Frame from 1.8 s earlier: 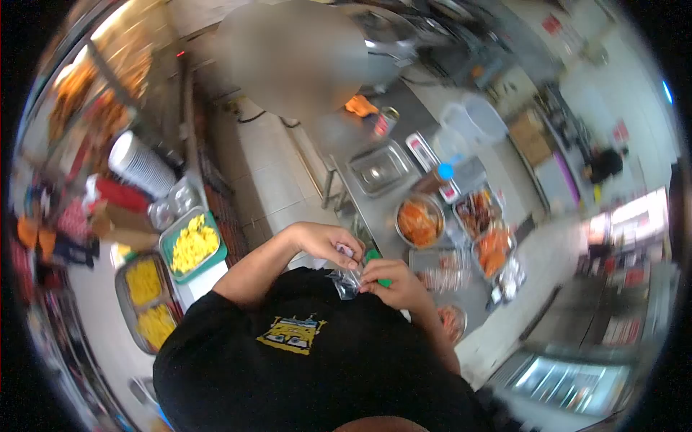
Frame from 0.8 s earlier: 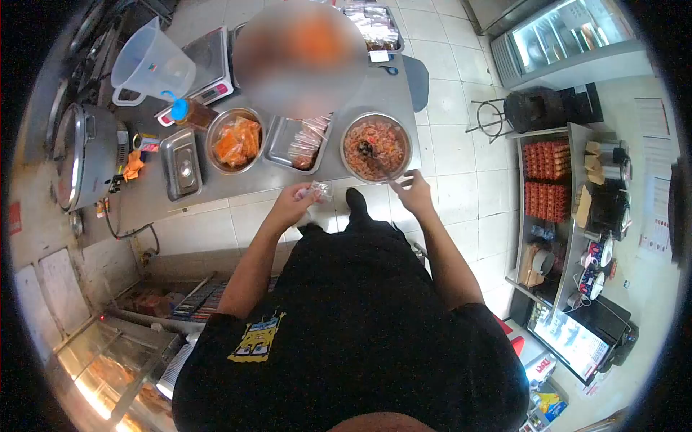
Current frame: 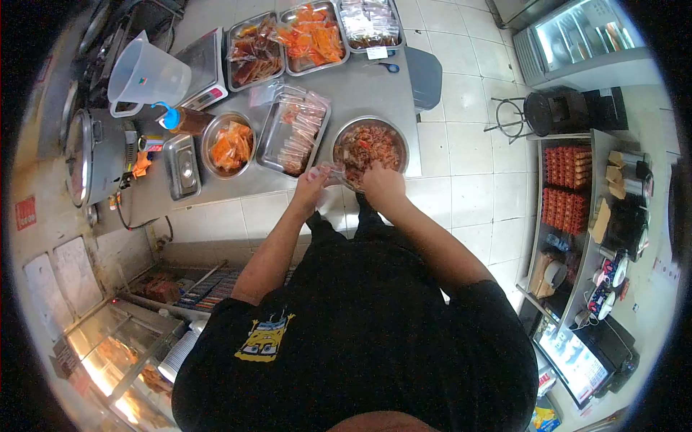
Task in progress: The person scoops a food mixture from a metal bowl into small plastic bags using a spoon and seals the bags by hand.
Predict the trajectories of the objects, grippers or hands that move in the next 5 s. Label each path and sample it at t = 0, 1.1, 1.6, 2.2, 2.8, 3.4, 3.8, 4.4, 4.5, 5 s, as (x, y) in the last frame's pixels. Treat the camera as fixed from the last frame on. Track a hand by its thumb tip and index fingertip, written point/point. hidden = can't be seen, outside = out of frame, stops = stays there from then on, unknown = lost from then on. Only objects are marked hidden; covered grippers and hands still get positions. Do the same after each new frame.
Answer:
long dark spoon: (365, 167) (381, 168) (373, 176) (383, 170) (390, 170) (403, 185) (404, 170) (409, 175) stops
small clear plastic bag: (336, 175) (329, 171) (329, 169) (327, 169) (359, 157) (367, 165) (374, 155) (384, 141) stops
bundle of empty plastic bags: (317, 175) (311, 175) (309, 172) (312, 167) (341, 152) (349, 157) (350, 150) (351, 146) (352, 147) (354, 152)
left hand: (330, 168)/(335, 168) (326, 170)/(331, 168) (325, 167)/(331, 167) (327, 169)/(326, 168) (359, 157)/(357, 152) (369, 159)/(371, 155) (368, 149)/(371, 149) (369, 147)/(375, 135) (373, 148)/(379, 136) (374, 152)/(382, 142)
right hand: (370, 182)/(371, 180) (394, 179)/(394, 170) (382, 185)/(382, 182) (402, 181)/(398, 174) (406, 192)/(399, 182) (426, 198)/(418, 186) (431, 194)/(425, 179) (431, 216)/(435, 190) (433, 219)/(439, 192) (439, 224)/(442, 194)

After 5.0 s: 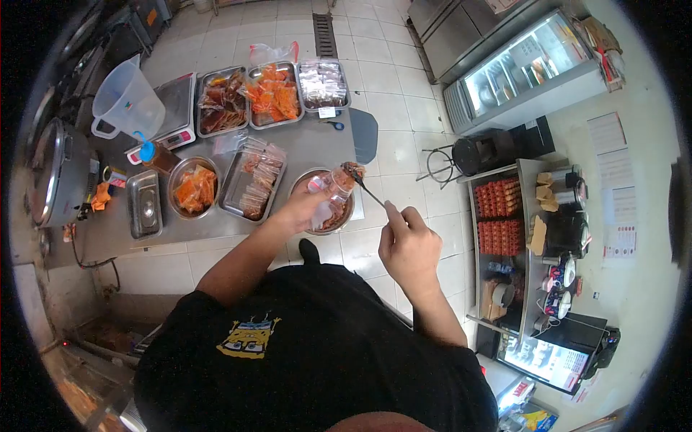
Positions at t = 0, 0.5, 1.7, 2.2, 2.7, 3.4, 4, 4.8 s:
long dark spoon: (369, 191) (371, 196) (361, 197) (320, 208) (340, 217) stops
small clear plastic bag: (344, 179) (341, 183) (317, 193) (284, 202) (234, 240) (168, 304) (153, 321) (150, 360)
bundle of empty plastic bags: (318, 187) (315, 189) (295, 203) (260, 211) (212, 255) (153, 316) (153, 331) (148, 377)
left hand: (334, 186)/(339, 179) (335, 188)/(338, 179) (315, 198)/(315, 182) (279, 205)/(283, 192) (228, 250)/(227, 230) (160, 308)/(160, 294) (156, 333)/(153, 328) (150, 375)/(152, 375)
right hand: (390, 227)/(390, 204) (392, 230)/(390, 207) (381, 218)/(373, 210) (324, 212)/(327, 198) (250, 234)/(245, 236) (169, 295)/(171, 294) (154, 312)/(155, 309) (153, 347)/(150, 344)

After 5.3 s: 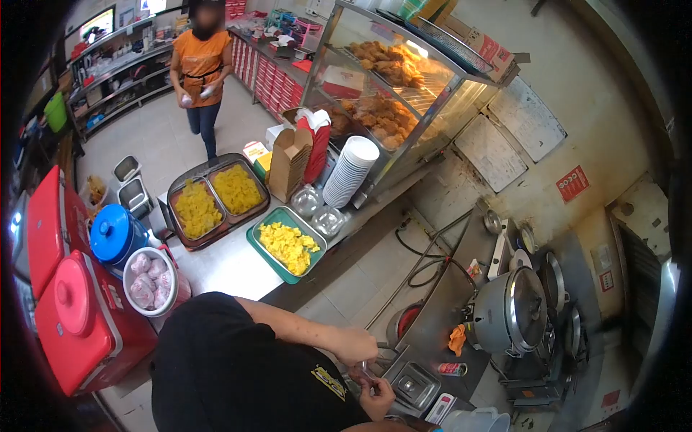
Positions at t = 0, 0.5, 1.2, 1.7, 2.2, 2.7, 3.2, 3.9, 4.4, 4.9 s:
small clear plastic bag: (365, 375) (395, 383) (344, 381) (331, 404) hidden hidden hidden outside stops
small clear plastic bag: hidden hidden hidden hidden hidden (365, 377) (378, 392) (376, 407) (376, 395) (386, 392)
bundle of empty plastic bags: (367, 353) (375, 366) (384, 387) (373, 406) (368, 351) (342, 373) (367, 378) (378, 392) (381, 385) (383, 379)
left hand: (356, 367)/(361, 361) (379, 378)/(387, 374) (387, 397)/(390, 397) (370, 413)/(376, 415) (370, 358)/(391, 361) (359, 378)/(384, 373) (364, 386)/(384, 389) (379, 401)/(379, 402) (372, 392)/(373, 384) (383, 385)/(385, 380)
right hand: (363, 380)/(369, 381) (392, 389)/(392, 387) (384, 410)/(385, 409) outside/(367, 431) outside (364, 378)/(375, 372) (388, 401)/(392, 399) (378, 406)/(376, 408) (384, 398)/(393, 395) (389, 395)/(390, 397)

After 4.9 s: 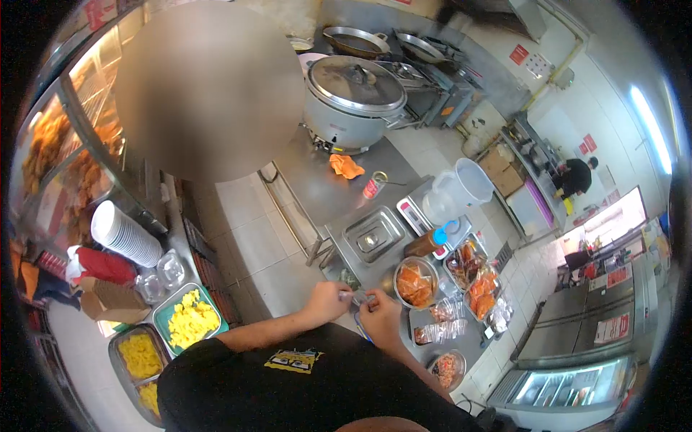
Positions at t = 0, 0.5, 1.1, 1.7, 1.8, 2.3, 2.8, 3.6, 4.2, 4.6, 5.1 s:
small clear plastic bag: (360, 299) (365, 313) (408, 325) (446, 359) (452, 366) (468, 381) (471, 388) (469, 372) (441, 362) (443, 364) (445, 368)
bundle of empty plastic bags: (345, 295) (358, 311) (394, 322) (441, 341) (449, 348) (467, 366) (467, 375) (464, 367) (436, 355) (439, 357) (439, 362)
left hand: (352, 298)/(347, 292) (368, 303)/(369, 308) (400, 324)/(402, 320) (444, 353)/(440, 349) (451, 359)/(445, 355) (469, 377)/(462, 377) (470, 386)/(464, 384) (468, 377)/(470, 368) (443, 363)/(438, 362) (445, 365)/(440, 363) (446, 370)/(443, 368)
right hand: (364, 300)/(368, 300) (374, 318)/(368, 319) (408, 330)/(410, 330) (456, 362)/(454, 360) (463, 370)/(461, 368) (469, 392)/(474, 389) (471, 396)/(475, 394) (451, 395)/(462, 395) (462, 388)/(463, 386) (451, 379)/(450, 378) (449, 384)/(445, 382)

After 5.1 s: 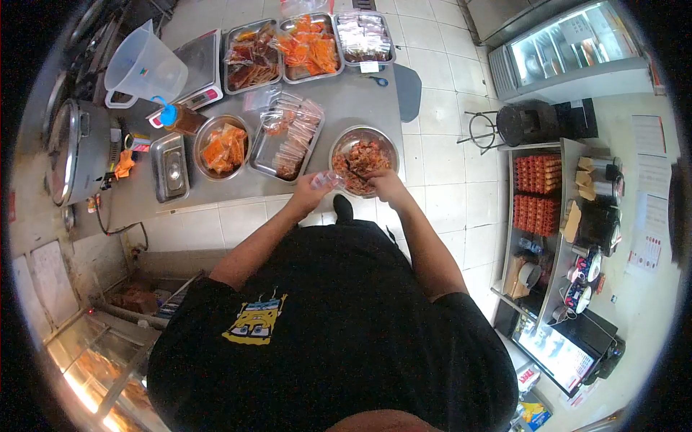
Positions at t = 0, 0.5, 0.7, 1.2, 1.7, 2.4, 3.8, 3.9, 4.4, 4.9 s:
long dark spoon: (361, 176) (372, 175) (373, 175) (377, 176) (378, 179) (396, 168) (409, 173) (407, 171) (394, 163) (406, 162)
small clear plastic bag: (334, 179) (321, 173) (323, 172) (341, 167) (353, 157) (362, 161) (378, 167) (375, 166) (367, 149) (375, 144)
bundle of empty plastic bags: (318, 183) (307, 176) (308, 173) (326, 165) (339, 153) (345, 152) (354, 162) (351, 162) (339, 156) (345, 150)
left hand: (335, 182)/(336, 178) (323, 175)/(322, 174) (325, 175)/(325, 174) (342, 170)/(342, 168) (356, 155)/(354, 150) (364, 156)/(362, 154) (372, 164)/(378, 157) (369, 162)/(374, 158) (358, 152)/(362, 149) (368, 150)/(371, 137)
right hand: (372, 180)/(367, 179) (386, 185)/(382, 178) (387, 188)/(383, 180) (387, 192)/(383, 183) (389, 197)/(386, 187) (423, 176)/(413, 169) (436, 184)/(429, 178) (431, 182)/(423, 176) (413, 187)/(409, 175) (426, 197)/(425, 176)

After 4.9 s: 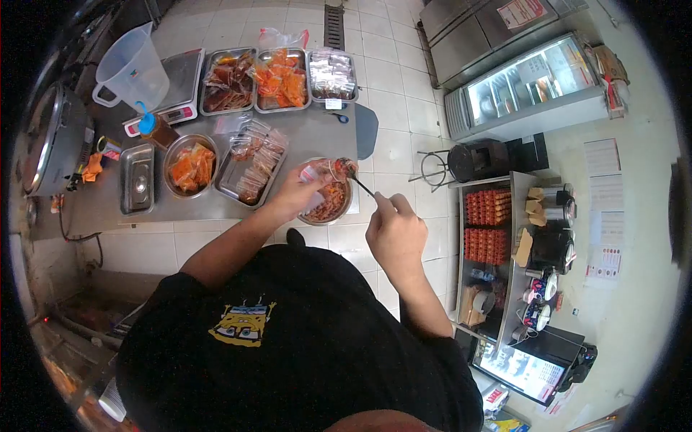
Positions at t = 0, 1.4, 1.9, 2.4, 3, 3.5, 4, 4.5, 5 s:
long dark spoon: (363, 187) (354, 187) (359, 181) (357, 183) (320, 202) (322, 203) (325, 205) stops
small clear plastic bag: (336, 171) (332, 168) (332, 163) (321, 162) (295, 171) (324, 196) (311, 204) (290, 211) (296, 217)
bundle of empty plastic bags: (309, 175) (306, 173) (305, 167) (299, 167) (271, 177) (297, 196) (283, 208) (257, 215) (262, 212)
left hand: (330, 175)/(333, 164) (327, 172)/(330, 156) (327, 166)/(333, 154) (318, 165)/(323, 154) (290, 173)/(298, 164) (313, 197)/(321, 187) (302, 211)/(312, 200) (279, 217)/(284, 205) (288, 221)/(289, 200)
right hand: (380, 214)/(380, 196) (376, 218)/(374, 200) (385, 221)/(380, 201) (379, 206)/(373, 197) (331, 195)/(336, 188) (341, 199)/(333, 200) (322, 213)/(319, 210) (300, 213)/(295, 211) (311, 210)/(304, 212)

